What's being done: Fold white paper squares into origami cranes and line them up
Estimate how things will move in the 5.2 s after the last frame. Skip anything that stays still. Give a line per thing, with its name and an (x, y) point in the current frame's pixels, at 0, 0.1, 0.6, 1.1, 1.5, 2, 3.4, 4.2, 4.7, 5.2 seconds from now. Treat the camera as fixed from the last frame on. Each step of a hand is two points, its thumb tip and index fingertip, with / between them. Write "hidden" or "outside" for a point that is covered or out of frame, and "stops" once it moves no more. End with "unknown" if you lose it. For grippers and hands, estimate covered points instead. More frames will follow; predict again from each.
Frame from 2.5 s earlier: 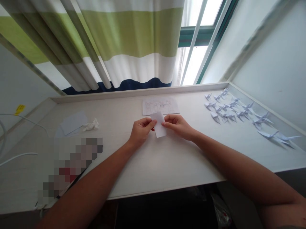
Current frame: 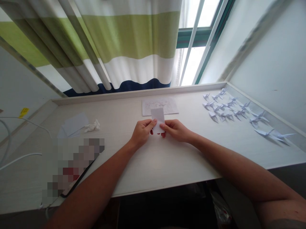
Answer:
left hand: (159, 119)/(156, 130) (159, 120)/(156, 130) (158, 118)/(156, 129) (159, 119)/(155, 131) (162, 122)/(157, 133) (162, 123)/(156, 134) (161, 120)/(154, 128) (159, 120)/(156, 118) (156, 121)/(152, 117) (162, 123)/(158, 123)
right hand: (159, 124)/(161, 134) (159, 125)/(162, 134) (158, 124)/(166, 135) (159, 124)/(166, 134) (162, 120)/(168, 132) (162, 120)/(167, 131) (154, 131)/(158, 128) (163, 118)/(162, 120) (164, 118)/(168, 119) (162, 120)/(164, 122)

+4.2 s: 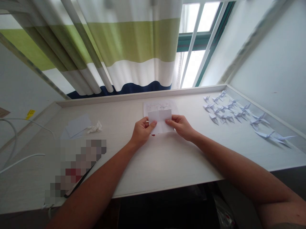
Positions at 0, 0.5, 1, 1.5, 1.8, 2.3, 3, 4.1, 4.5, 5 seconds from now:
white origami paper square: (161, 122) (161, 124) (162, 125) (163, 130) (163, 130) (163, 129) (162, 124) (166, 131) (157, 122) (161, 121)
left hand: (160, 122)/(157, 120) (157, 123)/(153, 119) (163, 125)/(159, 125) (164, 128)/(160, 132) (164, 127)/(160, 132) (162, 124)/(160, 131) (164, 124)/(160, 131) (167, 133)/(162, 137) (162, 123)/(155, 130) (160, 121)/(153, 128)
right hand: (164, 120)/(163, 122) (165, 120)/(169, 121) (163, 122)/(164, 124) (164, 120)/(165, 125) (165, 120)/(165, 125) (165, 118)/(170, 128) (165, 117)/(169, 132) (168, 115)/(172, 129) (159, 125)/(161, 121) (165, 120)/(165, 121)

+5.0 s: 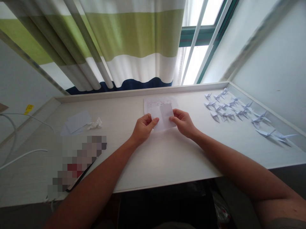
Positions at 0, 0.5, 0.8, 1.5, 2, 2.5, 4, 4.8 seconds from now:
white origami paper square: (162, 118) (161, 120) (164, 125) (162, 119) (162, 120) (160, 122) (169, 130) (170, 130)
left hand: (161, 118)/(154, 124) (158, 120)/(154, 118) (158, 124)/(158, 121) (159, 119)/(158, 119) (155, 119)/(156, 117) (156, 118)/(151, 114) (168, 133)/(164, 136) (169, 133)/(164, 137)
right hand: (166, 117)/(166, 117) (166, 118)/(165, 117) (167, 117)/(165, 118) (166, 118)/(165, 119) (169, 116)/(167, 114) (166, 120)/(164, 111) (165, 119)/(166, 122) (167, 116)/(167, 121)

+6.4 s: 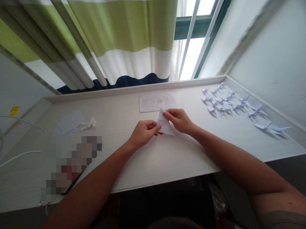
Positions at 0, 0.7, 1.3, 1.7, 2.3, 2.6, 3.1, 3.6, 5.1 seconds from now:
white origami paper square: (164, 125) (162, 126) (157, 126) (149, 121) (148, 119) (148, 116) (151, 116) (150, 115) (158, 122)
left hand: (164, 126)/(163, 128) (163, 122)/(161, 125) (156, 116)/(155, 122) (145, 108)/(144, 115) (154, 114)/(152, 116) (153, 114)/(153, 114) (153, 122)/(149, 120) (152, 121)/(148, 119) (158, 121)/(156, 119)
right hand: (162, 112)/(168, 122) (159, 118)/(162, 124) (157, 121)/(164, 128) (158, 120)/(164, 128) (158, 122)/(161, 128) (159, 121)/(161, 125) (167, 115)/(163, 115) (166, 116)/(162, 118) (160, 121)/(160, 123)

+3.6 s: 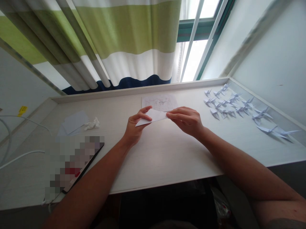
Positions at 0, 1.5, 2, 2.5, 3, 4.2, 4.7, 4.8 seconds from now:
white origami paper square: (153, 116) (160, 124) (161, 124) (161, 124) (161, 124) (160, 128) stops
left hand: (155, 122)/(150, 121) (160, 122)/(159, 120) (162, 124)/(162, 124) (160, 127)/(163, 124) (160, 125)/(161, 125) (157, 123)/(157, 126) (161, 125)/(161, 126) (160, 125)/(160, 125)
right hand: (168, 117)/(164, 119) (163, 122)/(162, 124) (162, 125)/(161, 126) (164, 127)/(161, 125) (163, 126)/(160, 125) (164, 120)/(165, 123) (161, 125)/(163, 126) (161, 124)/(162, 125)

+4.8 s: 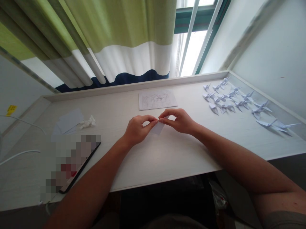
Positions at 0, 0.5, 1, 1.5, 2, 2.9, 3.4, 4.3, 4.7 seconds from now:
white origami paper square: (158, 127) (158, 127) (156, 127) (160, 118) (160, 116) (163, 117) (159, 113) (160, 121) (158, 121)
left hand: (157, 121)/(157, 122) (158, 121)/(158, 124) (159, 122)/(158, 126) (154, 116)/(152, 119) (153, 113)/(151, 121) (159, 125)/(162, 115) (158, 121)/(157, 113) (157, 120)/(154, 116) (156, 121)/(153, 119)
right hand: (159, 120)/(160, 121) (159, 121)/(159, 121) (161, 117)/(161, 124) (169, 104)/(171, 117) (171, 103)/(173, 115) (169, 103)/(173, 116) (165, 116)/(162, 116) (165, 115)/(167, 118) (163, 116)/(164, 118)

